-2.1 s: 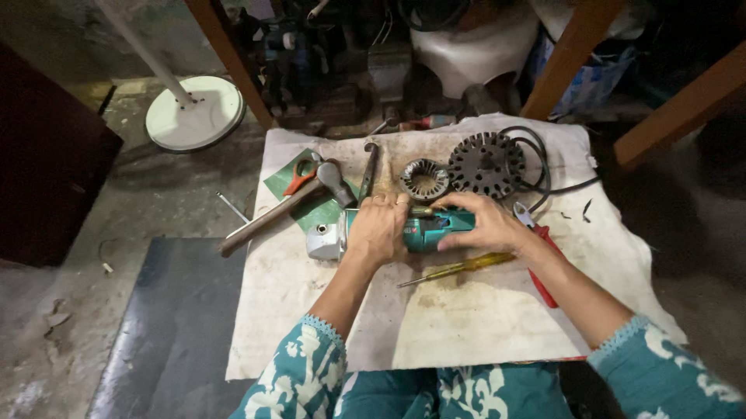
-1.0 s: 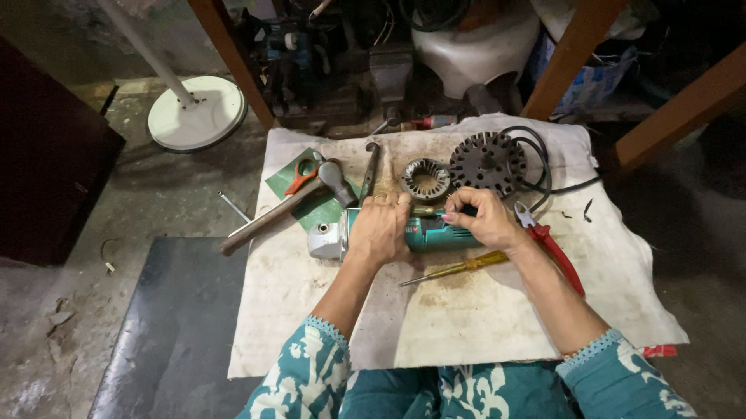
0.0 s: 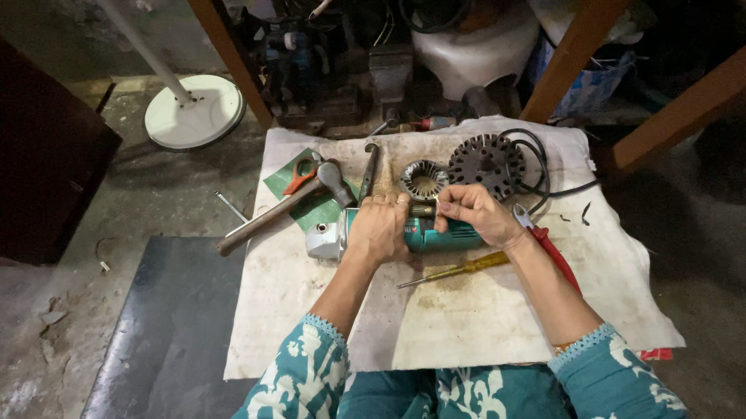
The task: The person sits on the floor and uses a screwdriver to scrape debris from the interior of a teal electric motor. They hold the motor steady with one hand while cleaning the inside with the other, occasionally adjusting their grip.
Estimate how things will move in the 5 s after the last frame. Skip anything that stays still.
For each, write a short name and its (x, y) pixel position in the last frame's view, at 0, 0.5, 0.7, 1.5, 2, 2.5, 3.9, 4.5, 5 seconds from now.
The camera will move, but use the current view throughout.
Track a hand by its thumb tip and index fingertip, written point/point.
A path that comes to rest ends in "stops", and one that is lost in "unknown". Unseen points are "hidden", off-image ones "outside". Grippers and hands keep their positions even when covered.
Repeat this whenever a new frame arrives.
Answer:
small olive-handled screwdriver: (421, 211) (422, 211) (423, 212) (422, 211) (423, 212) (417, 204) (402, 181) (407, 191) (410, 191)
left hand: (416, 269)/(400, 204) (417, 268)/(403, 204) (417, 268)/(404, 204) (418, 269)/(402, 204) (422, 268)/(406, 204) (417, 212)/(403, 203) (404, 193)/(390, 186) (402, 199)/(391, 192) (400, 205)/(392, 192)
right hand: (440, 207)/(443, 217) (436, 206)/(440, 216) (445, 196)/(446, 207) (444, 227)/(441, 217) (441, 208)/(446, 205) (449, 200)/(454, 197) (445, 204)/(448, 207) (453, 216)/(456, 216) (452, 217)/(454, 213)

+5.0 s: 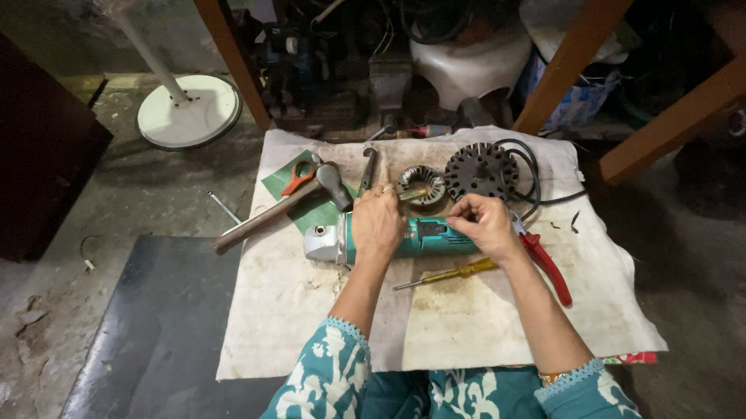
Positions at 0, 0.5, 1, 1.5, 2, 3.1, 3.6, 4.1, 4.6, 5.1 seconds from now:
right hand: (449, 221)/(451, 217) (449, 222)/(449, 220) (456, 238)/(447, 219) (449, 227)/(445, 212) (445, 222)/(440, 212) (445, 218)/(451, 217) (440, 221)/(446, 221) (446, 229)/(452, 232) (448, 226)/(440, 219) (444, 232)/(435, 215)

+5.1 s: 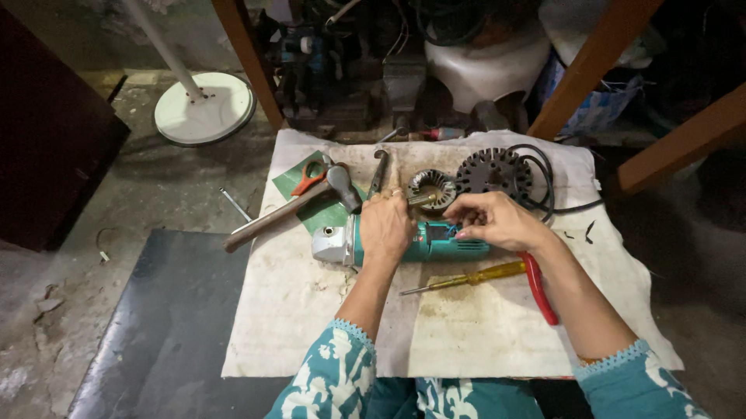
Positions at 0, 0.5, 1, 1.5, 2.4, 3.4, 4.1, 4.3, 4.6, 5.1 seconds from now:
right hand: (458, 239)/(449, 221) (455, 234)/(453, 222) (456, 229)/(452, 221) (465, 230)/(461, 223) (475, 233)/(463, 227) (461, 231)/(469, 229) (458, 232)/(462, 223) (461, 239)/(464, 218) (441, 236)/(467, 230) (464, 229)/(469, 226)

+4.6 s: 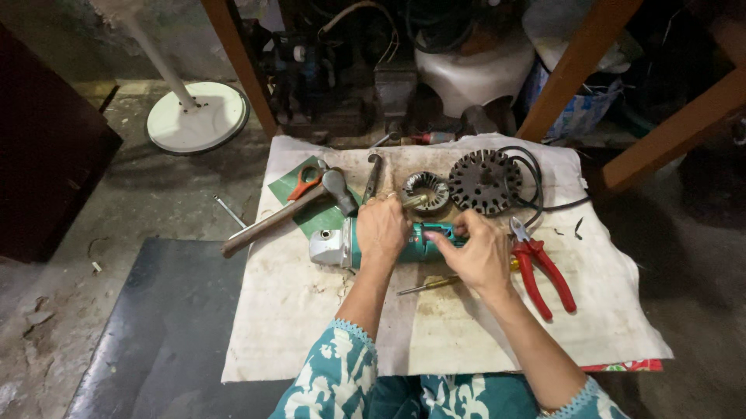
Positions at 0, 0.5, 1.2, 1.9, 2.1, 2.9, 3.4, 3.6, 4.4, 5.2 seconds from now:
small olive-handled screwdriver: (411, 201) (412, 203) (413, 203) (413, 202) (413, 203) (414, 202) (414, 202) (415, 203) (364, 222) (412, 257)
left hand: (403, 213)/(395, 211) (400, 212)/(395, 212) (407, 219)/(396, 210) (405, 210)/(395, 213) (404, 208)/(395, 210) (409, 216)/(398, 213) (409, 216)/(398, 210) (407, 211)/(398, 210) (369, 219)/(365, 213) (421, 266)/(413, 259)
right hand: (434, 236)/(459, 230) (456, 230)/(461, 227) (450, 230)/(458, 230) (449, 226)/(460, 232) (462, 224)/(456, 215) (448, 234)/(459, 221) (454, 231)/(459, 222) (455, 233)/(461, 230) (460, 234)/(471, 216) (461, 234)/(468, 220)

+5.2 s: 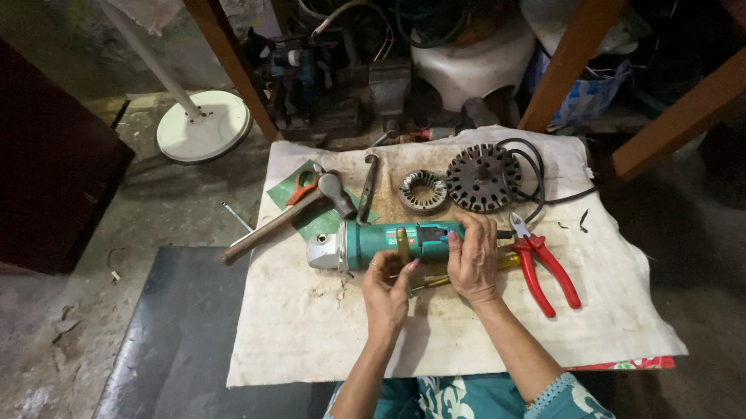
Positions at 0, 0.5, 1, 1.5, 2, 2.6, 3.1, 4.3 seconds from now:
small olive-handled screwdriver: (404, 254) (437, 260) (433, 268) (477, 241) (480, 237) (503, 238) (550, 225) (532, 228)
left hand: (414, 263)/(406, 256) (422, 282)/(422, 270) (409, 260)/(411, 233) (412, 277)/(387, 224) (419, 264)/(389, 217) (421, 270)/(399, 226) (419, 266)/(399, 214) (410, 269)/(395, 238)
right hand: (452, 229)/(458, 214) (461, 236)/(459, 216) (446, 260)/(445, 254) (469, 241)/(472, 228) (472, 233)/(477, 226) (492, 232)/(499, 222) (537, 222)/(532, 223) (523, 228)/(525, 225)

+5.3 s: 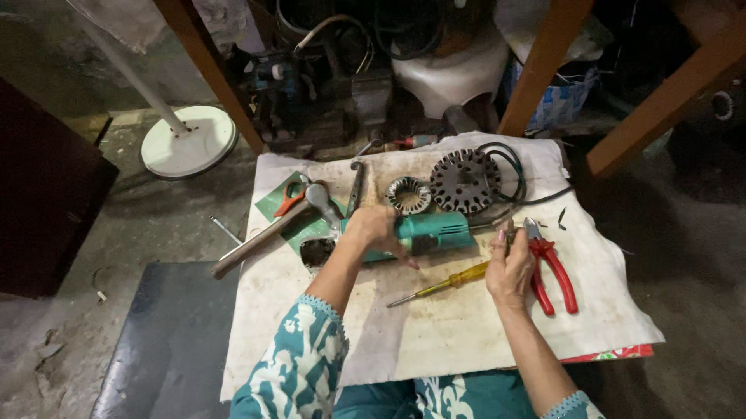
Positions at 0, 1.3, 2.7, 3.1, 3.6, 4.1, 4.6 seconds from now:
teal angle grinder motor: (392, 236) (392, 244) (378, 204) stops
small olive-handled screwdriver: (509, 234) (511, 231) (508, 231) (486, 232) (473, 234) (479, 243) (485, 237)
left hand: (409, 270)/(388, 231) (396, 273)/(393, 243) (385, 195)/(364, 194) (383, 198)/(362, 199) (386, 199)/(361, 199) (382, 199)/(359, 195) (389, 204)/(359, 200)
right hand: (501, 232)/(502, 236) (501, 233)/(508, 230) (500, 231)/(503, 229) (479, 232)/(488, 220) (466, 237)/(473, 218) (470, 243)/(482, 226) (477, 240)/(489, 233)

